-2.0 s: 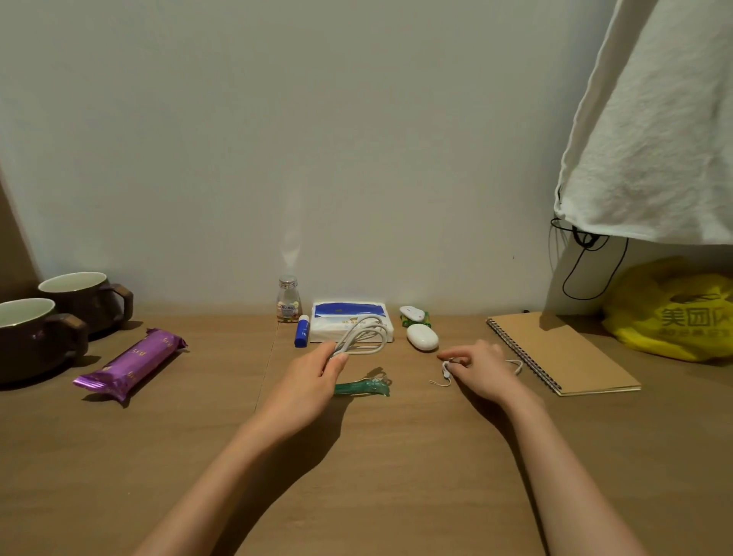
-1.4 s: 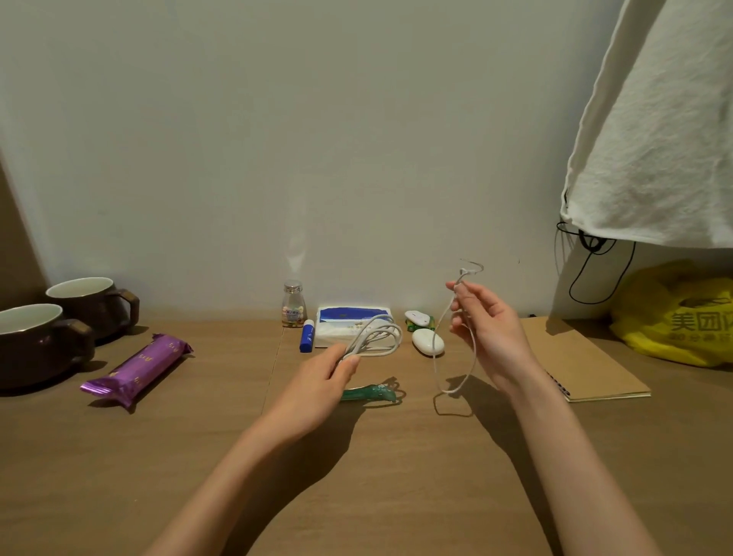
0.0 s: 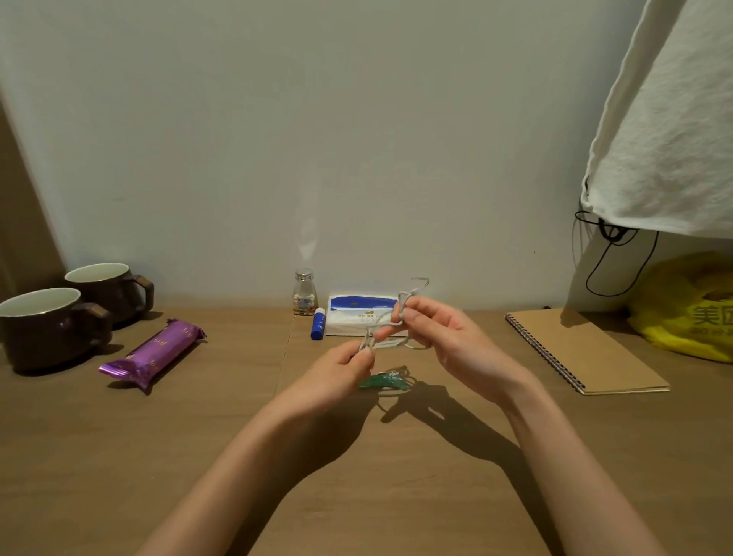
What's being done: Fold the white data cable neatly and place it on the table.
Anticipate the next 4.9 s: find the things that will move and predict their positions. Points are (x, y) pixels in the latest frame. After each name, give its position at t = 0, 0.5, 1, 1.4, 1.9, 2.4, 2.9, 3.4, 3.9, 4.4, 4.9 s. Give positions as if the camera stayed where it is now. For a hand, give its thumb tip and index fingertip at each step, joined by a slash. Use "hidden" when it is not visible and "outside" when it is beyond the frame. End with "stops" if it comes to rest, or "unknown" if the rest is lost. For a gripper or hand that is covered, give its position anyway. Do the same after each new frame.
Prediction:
coiled white data cable: (366, 344) (323, 314) (307, 314) (301, 310) (310, 315) (331, 310) (331, 317) (294, 309) (329, 311) (342, 320) (345, 329)
thin white tie cord: (400, 316) (375, 323) (367, 307) (361, 308) (377, 297) (355, 306) (347, 318) (358, 304) (375, 326) (370, 335) (360, 340)
left hand: (374, 347)/(376, 368) (327, 309)/(339, 325) (308, 310)/(319, 323) (309, 304)/(319, 309) (312, 314)/(318, 325) (350, 308)/(344, 328) (367, 319)/(364, 325) (317, 303)/(317, 312) (350, 315)/(347, 333) (370, 334)/(370, 333) (364, 346)/(360, 337)
right hand: (401, 310)/(387, 321) (407, 312)/(393, 319) (416, 295)/(406, 295) (414, 301)/(412, 299) (434, 284)/(437, 283) (398, 305)/(398, 302) (372, 319)/(371, 320) (419, 292)/(415, 293) (436, 299)/(434, 300) (379, 334)/(374, 331) (367, 338)/(363, 343)

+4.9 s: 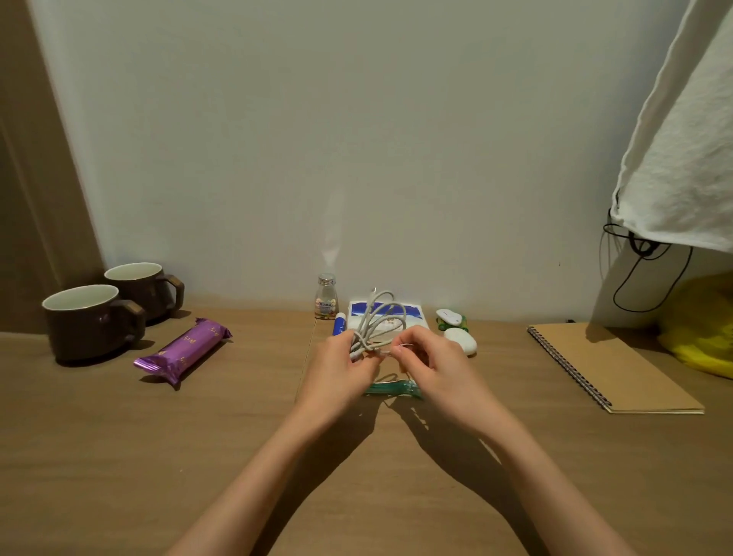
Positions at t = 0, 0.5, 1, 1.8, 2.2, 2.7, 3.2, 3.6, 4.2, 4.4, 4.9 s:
coiled white data cable: (368, 335) (368, 345) (345, 318) (419, 379) (363, 316) (367, 346) (421, 373) (387, 329) (386, 325) (390, 326) (387, 332)
thin white tie cord: (383, 346) (368, 357) (371, 345) (411, 364) (374, 327) (364, 355) (410, 365) (382, 338) (385, 328) stops
left hand: (386, 352)/(382, 343) (366, 359)/(369, 352) (359, 314)/(358, 326) (419, 396)/(435, 382) (371, 320)/(378, 334) (360, 349)/(366, 339) (418, 385)/(434, 365) (390, 332)/(382, 328) (391, 318)/(407, 325) (397, 324)/(413, 323) (390, 324)/(403, 327)
right hand: (390, 345)/(386, 349) (377, 357)/(373, 361) (386, 358)/(375, 363) (429, 331)/(419, 326) (405, 347)/(392, 350) (384, 390)/(373, 373) (424, 351)/(411, 347) (398, 346)/(388, 343) (398, 332)/(402, 325) (402, 328)/(401, 320) (392, 340)/(397, 321)

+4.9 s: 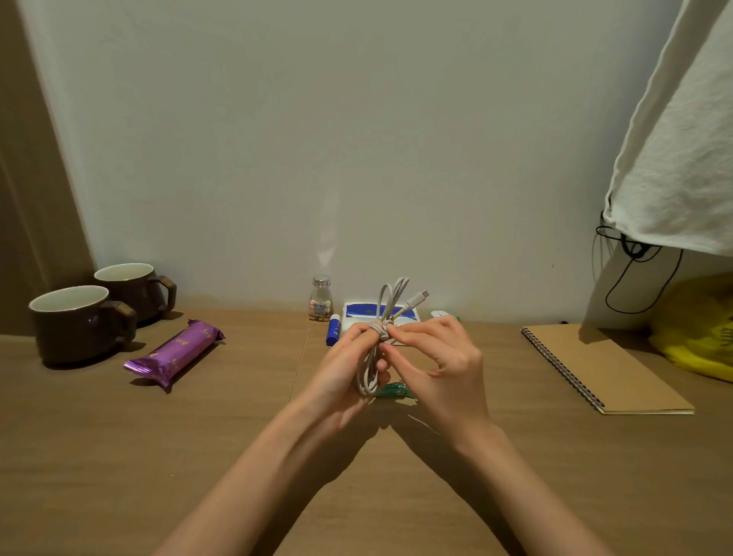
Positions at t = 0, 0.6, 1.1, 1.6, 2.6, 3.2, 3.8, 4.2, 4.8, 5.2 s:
coiled white data cable: (381, 334) (388, 333) (385, 331) (388, 331) (375, 324) (377, 326) (361, 321) (371, 326) (385, 350) (372, 343)
thin white tie cord: (381, 334) (391, 329) (388, 328) (389, 330) (373, 332) (374, 340) (367, 335) (373, 335) (387, 352) (372, 347)
left hand: (385, 326)/(398, 329) (393, 333)/(406, 334) (385, 329)/(397, 334) (384, 330)/(399, 332) (364, 324)/(377, 318) (367, 327)/(372, 300) (351, 319)/(362, 320) (359, 322)/(363, 317) (381, 349)/(380, 340) (366, 335)/(367, 335)
right hand: (386, 342)/(392, 323) (395, 333)/(394, 327) (395, 333)/(395, 327) (387, 338)/(393, 326) (377, 342)/(366, 342) (377, 345)/(368, 354) (380, 351)/(375, 363) (384, 348)/(379, 349) (391, 348)/(399, 344) (381, 372)/(382, 335)

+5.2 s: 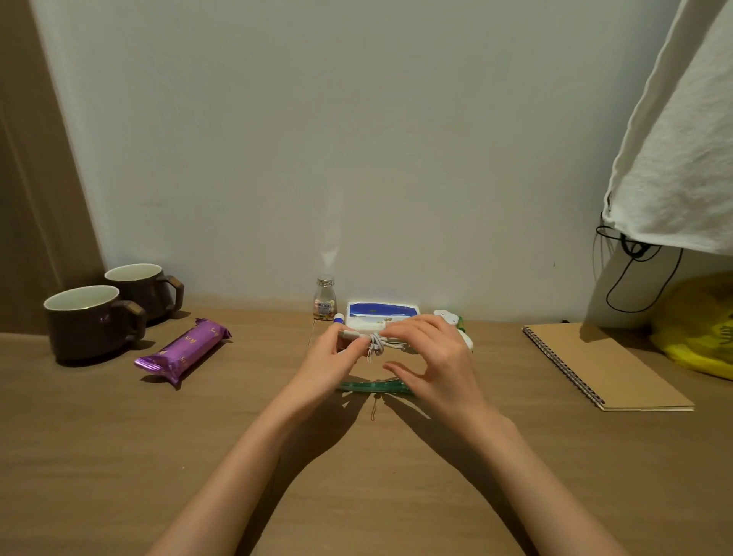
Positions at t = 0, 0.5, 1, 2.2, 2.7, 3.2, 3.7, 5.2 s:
coiled white data cable: (376, 340) (389, 353) (386, 341) stops
thin white tie cord: (376, 344) (391, 354) (389, 343) stops
white oval earbud case: (465, 342) (465, 342) (465, 342) hidden (452, 337) (435, 333) stops
small green and white gadget: (449, 319) (449, 319) (449, 319) (449, 319) (449, 319) (449, 319) (431, 315) (427, 315)
left hand: (370, 333)/(371, 333) (381, 351)/(386, 343) (378, 348)/(373, 315) (378, 337)/(377, 319) (379, 336)/(380, 316) (377, 332)/(377, 312) (380, 335)/(380, 315) (371, 325)/(372, 308)
right hand: (384, 368)/(385, 333) (385, 363)/(384, 343) (388, 348)/(388, 333) (411, 338)/(407, 325) (451, 342)/(454, 327) (461, 318)/(460, 310) (446, 320)/(441, 311) (441, 316)/(437, 312)

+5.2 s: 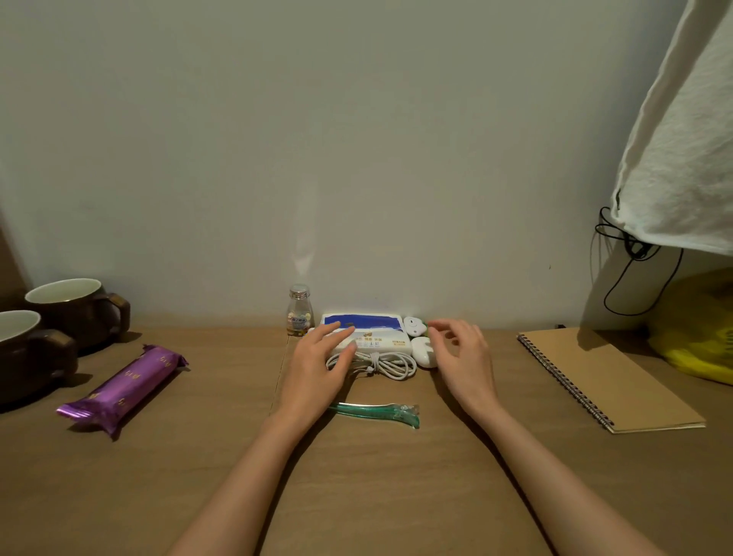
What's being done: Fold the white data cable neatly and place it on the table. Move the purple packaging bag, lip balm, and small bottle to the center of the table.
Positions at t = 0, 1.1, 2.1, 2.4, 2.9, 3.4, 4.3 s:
long green sachet: (374, 413) (369, 382) (341, 386) stops
purple snack packet: (125, 387) (125, 387) (140, 380) (212, 357) (272, 348) (238, 336) (224, 332)
blue lip balm tube: hidden (311, 346) (312, 346) (312, 346) (312, 346) (303, 344) (136, 349)
left hand: (353, 344)/(353, 324) (311, 359)/(311, 334) (147, 399)/(119, 358) (214, 365)/(191, 335) (275, 356)/(257, 325) (241, 346)/(216, 322) (229, 339)/(202, 321)
right hand: (431, 330)/(427, 325) (382, 381)/(376, 373) (381, 383)/(378, 352) (380, 382)/(378, 351) (371, 358)/(366, 342) (302, 356)/(312, 321) (302, 300)/(303, 277)

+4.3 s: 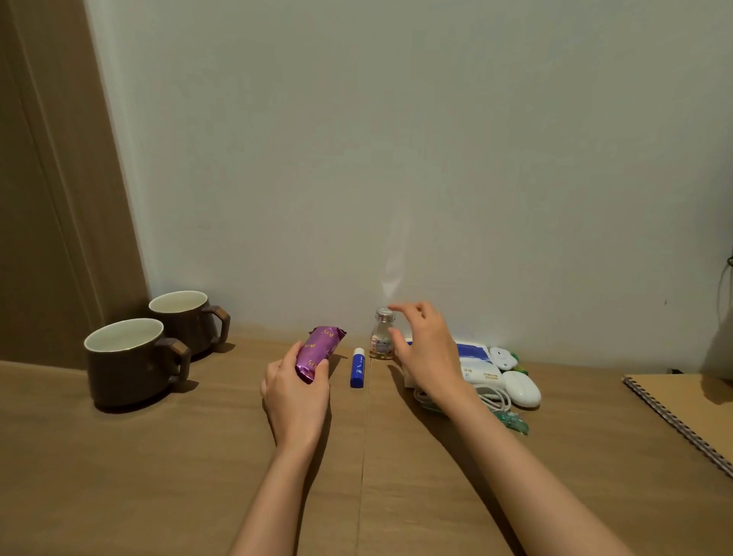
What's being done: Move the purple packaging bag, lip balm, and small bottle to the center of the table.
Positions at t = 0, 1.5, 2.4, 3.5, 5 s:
purple snack packet: (317, 352) (382, 367) (388, 355) stops
left hand: (322, 359)/(297, 339) (388, 371)/(370, 342) (393, 350)/(374, 332) (342, 368)/(335, 357) (346, 366)/(333, 334)
right hand: (391, 324)/(392, 300) (445, 342)/(435, 338) (452, 359)/(441, 358) stops

